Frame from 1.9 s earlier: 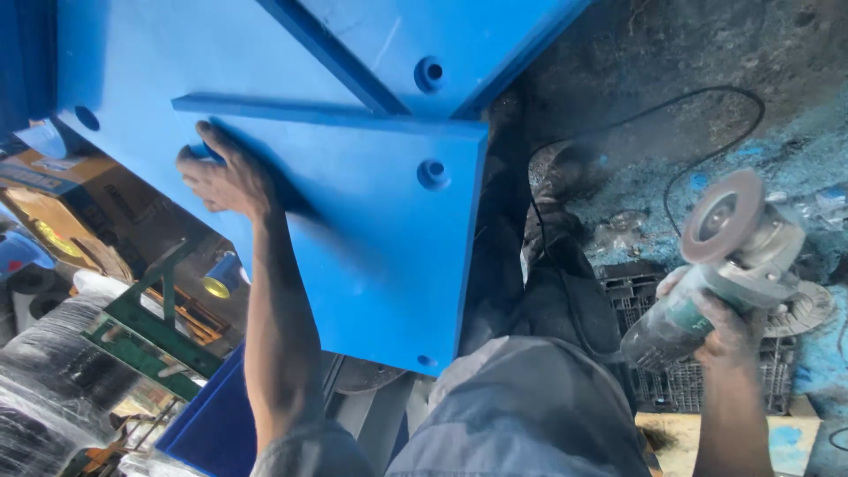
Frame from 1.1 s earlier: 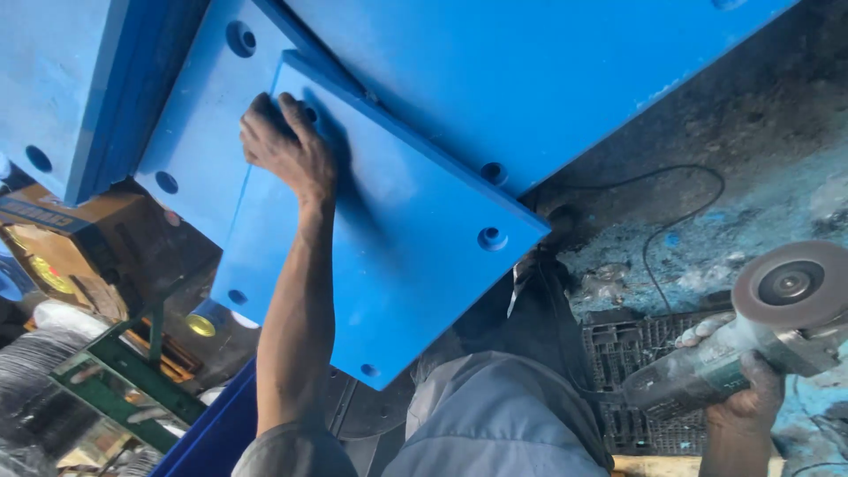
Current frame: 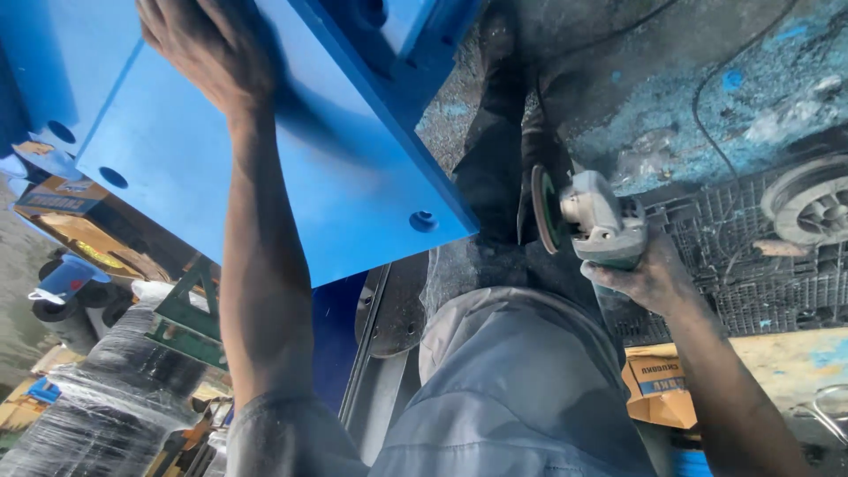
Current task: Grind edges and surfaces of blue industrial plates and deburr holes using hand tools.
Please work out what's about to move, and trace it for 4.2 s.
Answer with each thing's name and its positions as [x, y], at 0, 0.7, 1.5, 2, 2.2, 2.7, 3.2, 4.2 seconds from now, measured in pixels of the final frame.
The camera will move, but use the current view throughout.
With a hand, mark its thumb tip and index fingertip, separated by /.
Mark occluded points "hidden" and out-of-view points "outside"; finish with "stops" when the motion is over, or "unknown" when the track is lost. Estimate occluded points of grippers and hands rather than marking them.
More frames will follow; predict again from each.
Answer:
blue plate with four corner holes: [272, 139] [283, 147] [289, 159] [300, 149] [301, 151] [300, 136] stops
corded angle grinder: [603, 232] [564, 264] [508, 152] [508, 147] [532, 234] [675, 352] outside hidden
left hand: outside [261, 9]/outside [300, 42]/[296, 24] [295, 41]/[293, 28] [290, 53]/[295, 34] [596, 432]/[588, 339] [603, 412]/[640, 393] outside
right hand: [591, 278]/[594, 235] [559, 307]/[567, 258] [493, 183]/[504, 125] [494, 180]/[497, 128] [519, 254]/[524, 211] [669, 326]/[671, 250] outside/[834, 218] unknown

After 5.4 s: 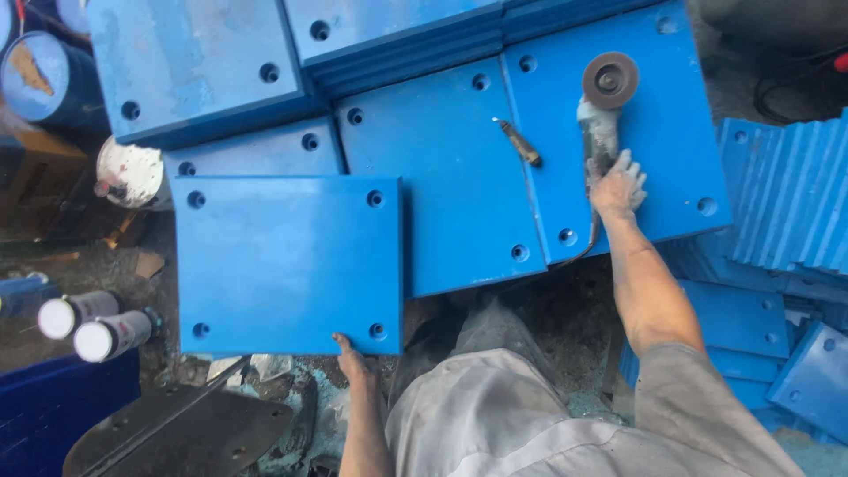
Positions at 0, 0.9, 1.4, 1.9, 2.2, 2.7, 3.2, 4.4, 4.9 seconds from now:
blue plate with four corner holes: [289, 265] [303, 305] [342, 322] [660, 233] outside outside outside outside outside
left hand: [333, 336]/[345, 334] [297, 391]/[320, 379] unknown
right hand: [588, 163]/[627, 151] [403, 282]/[416, 253] [434, 321]/[453, 282] [795, 404]/[829, 377] outside outside outside outside outside

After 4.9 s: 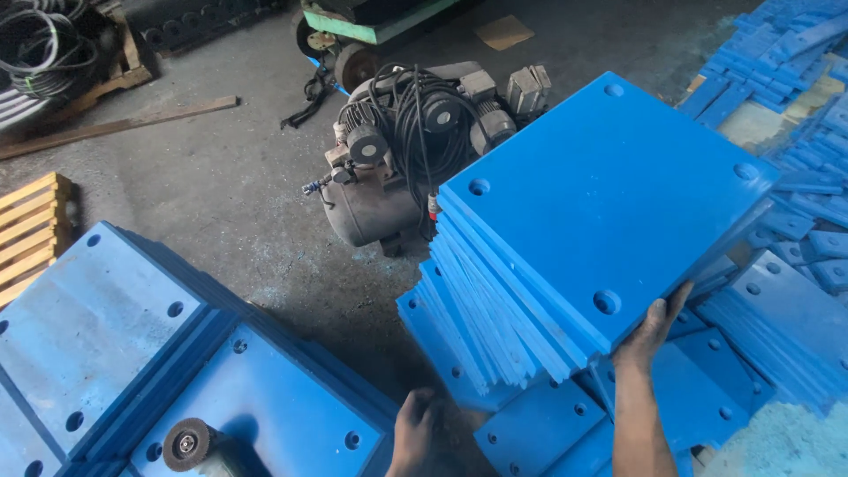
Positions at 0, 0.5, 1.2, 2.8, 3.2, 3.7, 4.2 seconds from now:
left hand: [430, 399]/[433, 397] [333, 474]/[339, 467] outside outside outside outside outside
right hand: [660, 306]/[691, 285] [517, 439]/[516, 436] outside outside outside outside outside

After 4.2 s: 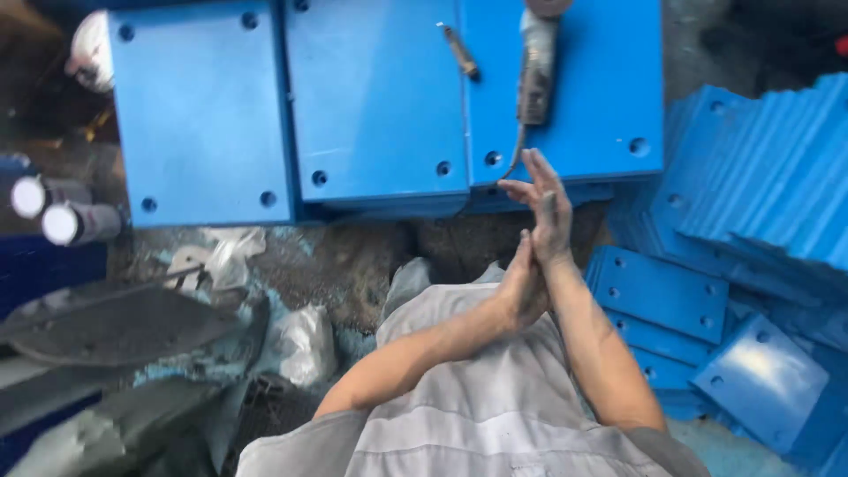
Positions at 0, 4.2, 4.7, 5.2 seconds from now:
hand deburring tool: [460, 52] [232, 156] [143, 202] [141, 199]
right hand: [560, 196]/[551, 154] [219, 168]/[221, 160] [134, 212]/[124, 203] unknown

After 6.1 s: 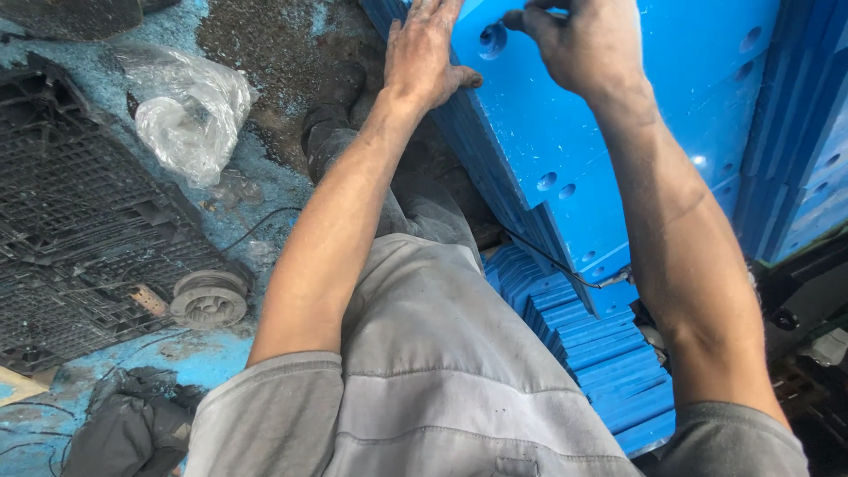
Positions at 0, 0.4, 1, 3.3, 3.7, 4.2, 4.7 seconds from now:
hand deburring tool: [527, 19] [659, 138] [712, 157] [756, 42] outside hidden hidden
left hand: [475, 80]/outside [490, 73]/outside [594, 176]/[632, 146] outside outside outside outside
right hand: [526, 17]/[531, 9] [664, 147]/[654, 129] [719, 158]/[712, 153] [778, 45]/[772, 54] outside unknown

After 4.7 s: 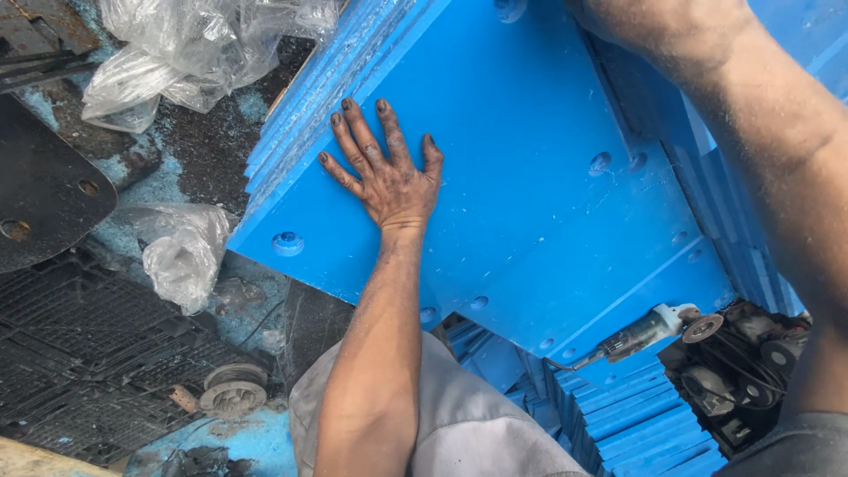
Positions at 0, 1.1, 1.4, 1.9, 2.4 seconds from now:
blue plate with four corner holes: [450, 166] [450, 166] [450, 166] [450, 166] [440, 139]
hand deburring tool: hidden hidden [592, 79] [619, 143] hidden
left hand: [425, 136]/[382, 103] [427, 133]/[387, 97] [428, 135]/[387, 95] [435, 121]/[391, 80] [416, 102]/[363, 55]
right hand: [564, 21]/[555, 5] [548, 52]/[555, 45] [592, 100]/[594, 82] [627, 159]/[644, 158] [609, 230]/[606, 233]

